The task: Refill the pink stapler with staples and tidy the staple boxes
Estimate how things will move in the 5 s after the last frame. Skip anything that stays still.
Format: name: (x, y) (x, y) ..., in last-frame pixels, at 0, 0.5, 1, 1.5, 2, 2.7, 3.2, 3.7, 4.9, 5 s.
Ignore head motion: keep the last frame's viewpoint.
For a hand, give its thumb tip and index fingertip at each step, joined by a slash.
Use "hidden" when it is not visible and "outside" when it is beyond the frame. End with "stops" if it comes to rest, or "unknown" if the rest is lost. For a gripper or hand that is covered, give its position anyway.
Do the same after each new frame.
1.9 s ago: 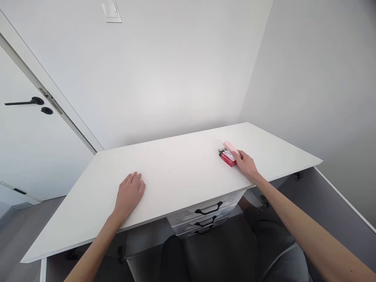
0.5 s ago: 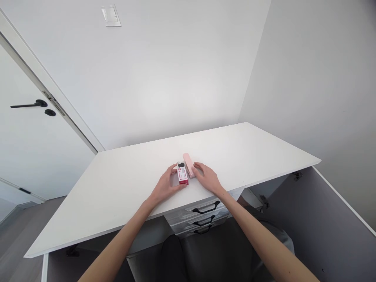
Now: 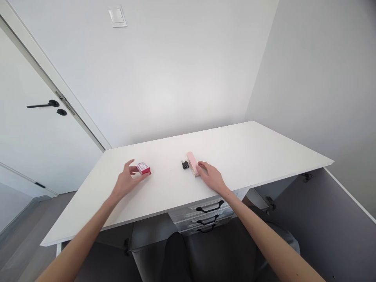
pink stapler: (193, 163) (193, 164) (193, 164) (192, 163) (193, 163) (194, 164) (194, 166) (196, 170) (200, 168) (200, 168)
red and white staple box: (143, 166) (117, 179) (118, 185) stops
red and white staple box: (144, 169) (125, 176) (128, 176) stops
red and white staple box: (145, 172) (132, 170) stops
black binder clips: (185, 164) (185, 164) (185, 164) (185, 164) (150, 160) (132, 164) stops
left hand: (149, 173)/(134, 161) (131, 179)/(113, 165) (130, 183)/(119, 170) (187, 178)/(188, 162) (154, 166)/(149, 157) (165, 175)/(166, 165) (189, 170)/(190, 166) (194, 175)/(192, 175) (199, 175)/(198, 175) (199, 175)/(198, 176)

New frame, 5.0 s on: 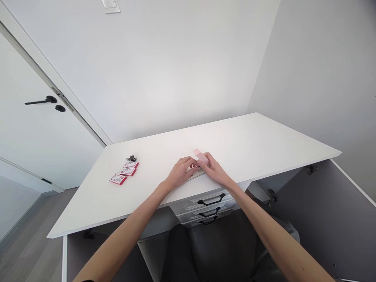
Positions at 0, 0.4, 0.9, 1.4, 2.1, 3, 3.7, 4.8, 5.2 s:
pink stapler: (200, 161) (199, 162) (198, 163) (198, 164) (196, 166) (192, 167) (189, 168) (179, 160) (148, 154)
small strip of metal staples: hidden hidden hidden hidden (174, 161) (164, 164) hidden (201, 161) (200, 163)
left hand: (199, 168)/(197, 169) (197, 169)/(196, 170) (198, 168)/(197, 169) (198, 170)/(198, 171) (173, 162)/(173, 165) (164, 163)/(163, 166) (189, 171)/(187, 168) (179, 161)/(177, 157) (150, 155)/(143, 148)
right hand: (199, 160)/(198, 159) (199, 161)/(198, 160) (198, 162)/(196, 159) (198, 162)/(197, 160) (196, 165)/(196, 163) (193, 170)/(194, 163) (196, 169)/(193, 165) (202, 163)/(201, 163) (201, 165)/(200, 165)

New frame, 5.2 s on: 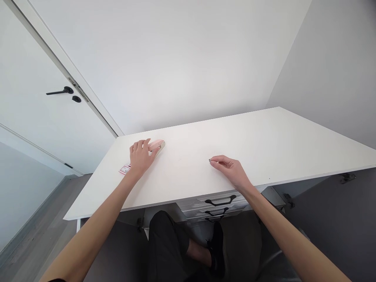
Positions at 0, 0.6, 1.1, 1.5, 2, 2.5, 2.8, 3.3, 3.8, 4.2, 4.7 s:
red and white staple box: (125, 169) (127, 171) (181, 167) (187, 166) (191, 164) (193, 163) (196, 163) (201, 171) (210, 180) (208, 184) (204, 173)
small strip of metal staples: (210, 160) (210, 161) (209, 162) (208, 163) (205, 167) (205, 168) (207, 168) (208, 162) (203, 167) (201, 169) hidden
left hand: (157, 148)/(151, 140) (134, 174)/(122, 164) (187, 173)/(184, 160) (194, 176)/(192, 161) (194, 170)/(190, 158) (196, 168)/(192, 154) (200, 170)/(196, 155) (197, 167)/(194, 158) (199, 168)/(202, 162) (200, 168)/(202, 162) (195, 163)/(194, 159)
right hand: (211, 162)/(210, 162) (211, 164)/(210, 164) (211, 164)/(210, 164) (209, 165)/(209, 165) (206, 169)/(205, 170) (206, 170)/(205, 170) (207, 168)/(206, 169) (209, 164)/(209, 165) (204, 170)/(203, 170) (203, 171)/(202, 170) (202, 181)/(203, 167)

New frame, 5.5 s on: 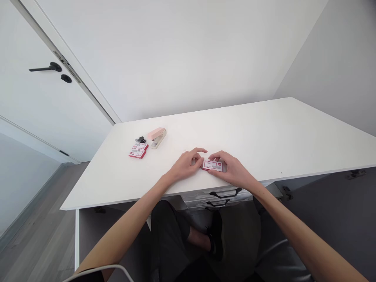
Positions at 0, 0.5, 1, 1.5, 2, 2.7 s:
red and white staple box: (213, 165) (213, 162) (213, 162) (175, 162) (131, 164) (132, 164)
left hand: (203, 159)/(208, 154) (212, 171)/(210, 160) (210, 169)/(209, 161) (173, 166)/(170, 158) (130, 170)/(125, 158) (181, 162)/(170, 162)
right hand: (210, 170)/(210, 161) (211, 166)/(211, 158) (211, 166)/(211, 159) (213, 163)/(214, 156) (214, 164)/(213, 159) (216, 160)/(215, 161)

